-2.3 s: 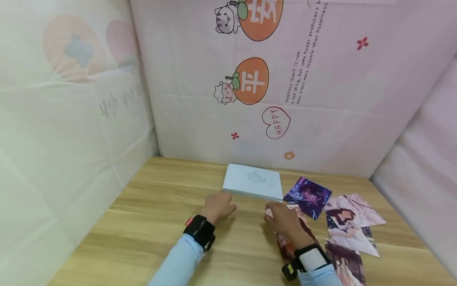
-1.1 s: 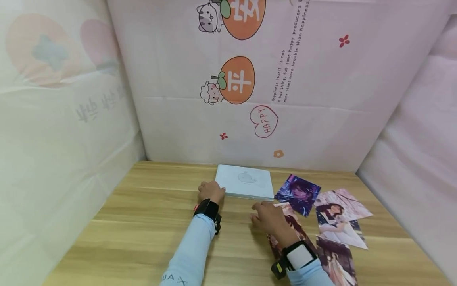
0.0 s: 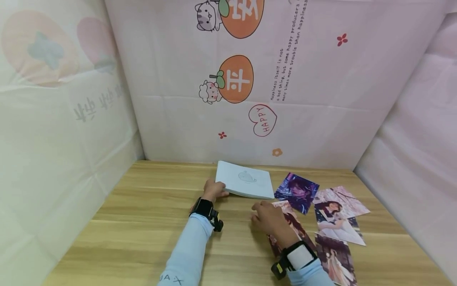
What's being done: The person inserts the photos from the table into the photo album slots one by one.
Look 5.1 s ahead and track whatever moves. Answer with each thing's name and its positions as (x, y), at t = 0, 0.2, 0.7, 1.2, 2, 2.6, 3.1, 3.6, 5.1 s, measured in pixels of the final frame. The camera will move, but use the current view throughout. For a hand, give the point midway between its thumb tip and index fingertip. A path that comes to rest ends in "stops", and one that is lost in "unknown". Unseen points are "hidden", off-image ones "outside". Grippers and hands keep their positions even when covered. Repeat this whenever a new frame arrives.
light blue photo album: (244, 180) (244, 178) (244, 179) (243, 176) (229, 191) (230, 221) (236, 236) (241, 241) (241, 242)
photo of ponytailed woman with book and cherry blossoms: (288, 227) (288, 227) (288, 227) (288, 227) (288, 227) (288, 234) (294, 237) (298, 237) (298, 237)
left hand: (225, 183) (224, 182) (223, 181) (222, 179) (206, 195) (208, 223) (213, 242) (214, 253) (223, 263)
right hand: (256, 213) (258, 212) (259, 214) (260, 214) (275, 225) (288, 230) (290, 234) (290, 243) (287, 264)

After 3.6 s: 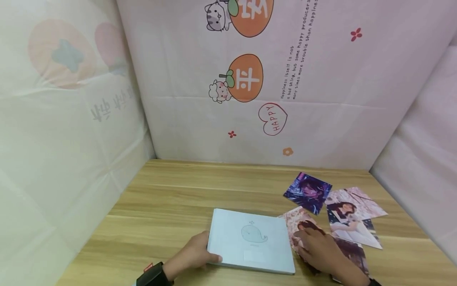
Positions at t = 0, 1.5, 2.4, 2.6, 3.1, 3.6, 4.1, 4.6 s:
light blue photo album: (251, 240) (250, 241) (249, 240) (249, 240) (249, 234) (249, 234) (243, 234) (234, 232)
left hand: (223, 250) (232, 260) (248, 259) (247, 258) (248, 239) (239, 219) (232, 207) (203, 199)
right hand: (300, 243) (297, 265) stops

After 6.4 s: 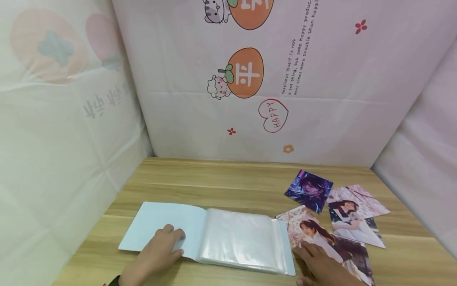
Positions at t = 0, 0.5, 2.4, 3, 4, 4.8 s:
photo of ponytailed woman with book and cherry blossoms: (312, 238) (312, 238) (316, 241) (334, 228) (272, 232) (244, 249)
left hand: (189, 247) (195, 253) (198, 252) (197, 249) (221, 223) (224, 223)
right hand: (300, 265) (304, 264) (344, 245) (365, 236) (301, 242) (273, 261)

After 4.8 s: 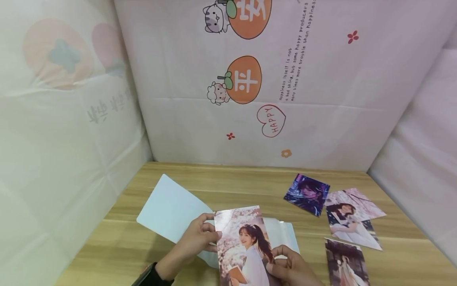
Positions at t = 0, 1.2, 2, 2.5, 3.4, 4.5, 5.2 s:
photo of ponytailed woman with book and cherry blossoms: (243, 249) (241, 252) (235, 242) (194, 223) (187, 220) (190, 229) (204, 234)
left hand: (224, 225) (218, 223) (208, 221) (169, 215) (163, 217) (165, 224) (178, 229)
right hand: (273, 261) (297, 267) (297, 276) stops

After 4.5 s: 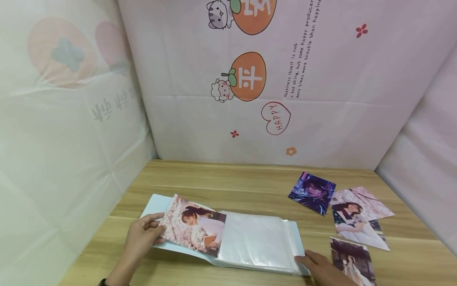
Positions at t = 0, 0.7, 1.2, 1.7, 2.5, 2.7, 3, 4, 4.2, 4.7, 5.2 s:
photo of ponytailed woman with book and cherry blossoms: (193, 226) (207, 231) (219, 235) (231, 237) (240, 239) (243, 239) (247, 239) (255, 240) (253, 239) (254, 240) (249, 248)
left hand: (169, 222) (182, 227) (192, 231) (205, 234) (213, 240) (216, 241) (219, 242) (229, 245) (228, 242) (236, 259) (229, 258)

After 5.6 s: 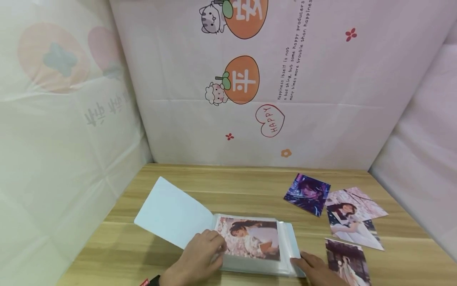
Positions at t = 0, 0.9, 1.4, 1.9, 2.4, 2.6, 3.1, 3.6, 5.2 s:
photo of ponytailed woman with book and cherry blossoms: (248, 238) (227, 214) (211, 210) (194, 213) (183, 217) (181, 221) (176, 224) (174, 231) (177, 241)
left hand: (227, 253) (226, 224) (204, 215) (182, 210) (173, 221) (171, 223) (159, 229) (154, 239) (159, 252)

